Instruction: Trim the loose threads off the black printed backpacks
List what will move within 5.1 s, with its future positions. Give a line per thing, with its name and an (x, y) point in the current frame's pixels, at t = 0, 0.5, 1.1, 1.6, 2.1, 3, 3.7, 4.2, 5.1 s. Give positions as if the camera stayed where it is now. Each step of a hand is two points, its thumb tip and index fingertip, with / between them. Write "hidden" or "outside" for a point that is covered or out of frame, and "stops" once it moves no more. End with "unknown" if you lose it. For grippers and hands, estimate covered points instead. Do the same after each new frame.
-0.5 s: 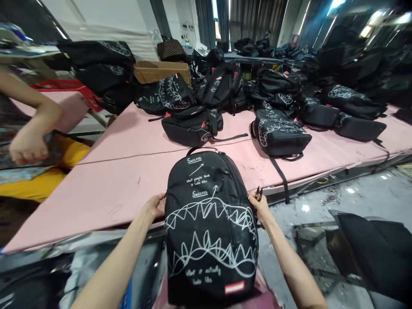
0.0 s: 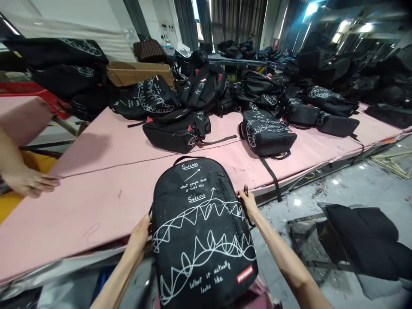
black backpack with white print: (202, 232) (204, 227) (201, 218) (202, 223) (201, 233) (192, 239) (193, 240) (195, 233) (203, 225)
small black thread snips: (246, 191) (261, 221) (253, 210) (246, 202) (255, 207) (184, 304) (239, 204) (229, 178) (233, 177)
left hand: (152, 218)/(160, 217) (229, 166)/(227, 166) (228, 169)/(219, 172) (193, 155)/(192, 154) unknown
right hand: (239, 190)/(235, 194) (233, 203)/(236, 197) (229, 203)/(228, 201) (241, 202)/(242, 194) (247, 204)/(241, 203) outside/(171, 308) (226, 207)/(225, 205) (222, 179)/(225, 182) (226, 181)/(229, 185)

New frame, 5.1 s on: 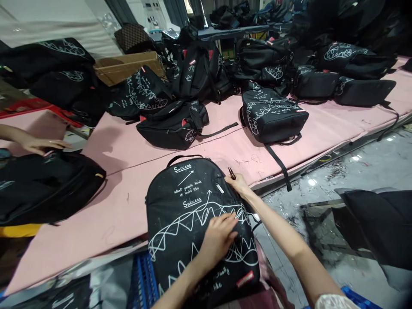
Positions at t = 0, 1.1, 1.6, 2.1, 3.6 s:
black backpack with white print: (202, 230) (204, 235) (183, 217) (154, 190) (68, 214)
small black thread snips: (232, 174) (252, 194) (249, 185) (245, 171) (178, 144)
left hand: (233, 229)/(238, 216) (156, 206)/(154, 199) unknown
right hand: (225, 179)/(229, 183) (244, 198)/(245, 197) unknown

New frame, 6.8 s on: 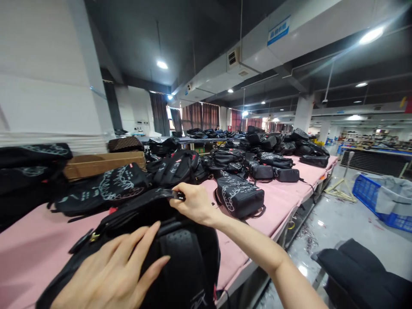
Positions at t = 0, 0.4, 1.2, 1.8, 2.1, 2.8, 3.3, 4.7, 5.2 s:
black backpack with white print: (151, 257) (146, 266) (147, 300) (163, 297) (155, 301) (162, 304) (155, 294) (162, 298) outside
small black thread snips: (180, 197) (190, 205) (174, 192) (184, 198) (184, 201) (241, 254) (226, 248) (225, 226) (201, 284)
left hand: (160, 254)/(162, 219) (177, 230)/(170, 216) (189, 284)/(173, 282) (210, 270)/(183, 286) (203, 260)/(190, 283) (218, 259)/(221, 238) (200, 218)/(200, 224) (128, 291)/(152, 275) outside
right hand: (171, 201)/(171, 194) (168, 206)/(170, 206) (165, 204)/(165, 208) (170, 211)/(184, 212) (170, 206)/(185, 210) (230, 260)/(229, 259) (219, 249)/(222, 259) (203, 237)/(202, 236) (189, 293)/(202, 292)

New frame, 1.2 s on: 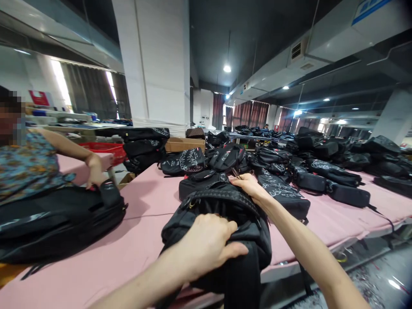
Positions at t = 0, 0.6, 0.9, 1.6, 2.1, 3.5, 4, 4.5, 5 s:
black backpack with white print: (216, 240) (225, 244) (222, 243) (224, 248) (221, 239) (228, 243) (206, 301) (203, 301) (199, 303)
small black thread snips: (235, 174) (243, 181) (243, 183) (283, 249) (272, 235) (276, 215) (239, 256) (240, 269) (197, 270)
left hand: (243, 245)/(231, 238) (260, 244)/(236, 246) (255, 234)/(242, 245) (268, 240)/(268, 225) (253, 201)/(252, 207) (215, 226)/(224, 224) (195, 257)/(209, 266) (191, 288)/(202, 295) (173, 308)/outside
right hand: (229, 181)/(228, 184) (233, 187)/(241, 192) (234, 183)/(242, 191) (272, 249)/(271, 247) (266, 232)/(266, 243) (256, 216)/(254, 216) (230, 257)/(239, 264) (232, 271)/(238, 280) (199, 274)/(195, 268)

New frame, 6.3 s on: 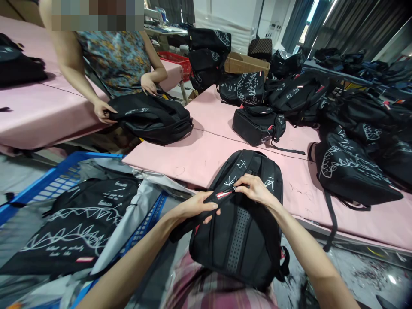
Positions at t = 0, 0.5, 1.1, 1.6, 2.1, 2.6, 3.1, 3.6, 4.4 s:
black backpack with white print: (241, 221) (240, 222) (237, 224) (237, 224) (238, 226) (237, 227) (240, 231) (239, 232) (240, 225)
small black thread snips: (234, 186) (232, 185) (242, 182) (239, 183) (240, 183) (232, 193) (260, 205) (261, 205) (272, 208)
left hand: (221, 207)/(220, 210) (222, 208)/(222, 212) (218, 201)/(221, 204) (220, 202)/(221, 208) (223, 203)/(224, 209) (234, 206)/(234, 210) (259, 208)/(258, 205) (262, 215)/(261, 207) (253, 215)/(252, 210)
right hand: (235, 189)/(234, 188) (236, 184)/(234, 183) (244, 184)/(243, 182) (241, 187)/(240, 183) (242, 187)/(241, 183) (237, 196)/(236, 192) (266, 212)/(264, 206) (265, 212)/(262, 207) (267, 203)/(264, 200)

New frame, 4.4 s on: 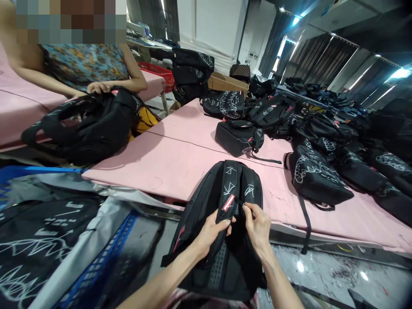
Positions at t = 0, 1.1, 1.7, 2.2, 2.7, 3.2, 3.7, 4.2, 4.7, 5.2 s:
black backpack with white print: (220, 232) (220, 233) (218, 233) (216, 233) (221, 227) (228, 222) (231, 220) (233, 196) (237, 200) (237, 206)
small black thread snips: (250, 212) (245, 205) (254, 206) (231, 220) (265, 217) (294, 238) (274, 205) (275, 187) (282, 193) (282, 198)
left hand: (233, 220)/(232, 216) (232, 222)/(232, 218) (227, 224)/(228, 218) (230, 224)/(231, 220) (201, 198)/(222, 202) (205, 210)/(208, 205) (231, 168)/(229, 164) (262, 156)/(264, 155) (268, 164)/(259, 163) (268, 165)/(261, 167)
right hand: (246, 207)/(243, 206) (238, 204)/(239, 197) (244, 200)/(241, 202) (228, 226)/(220, 222) (255, 219)/(251, 227) (281, 233)/(280, 234) (265, 205)/(266, 208) (268, 187)/(267, 185) (278, 192)/(268, 196) (278, 195)/(265, 199)

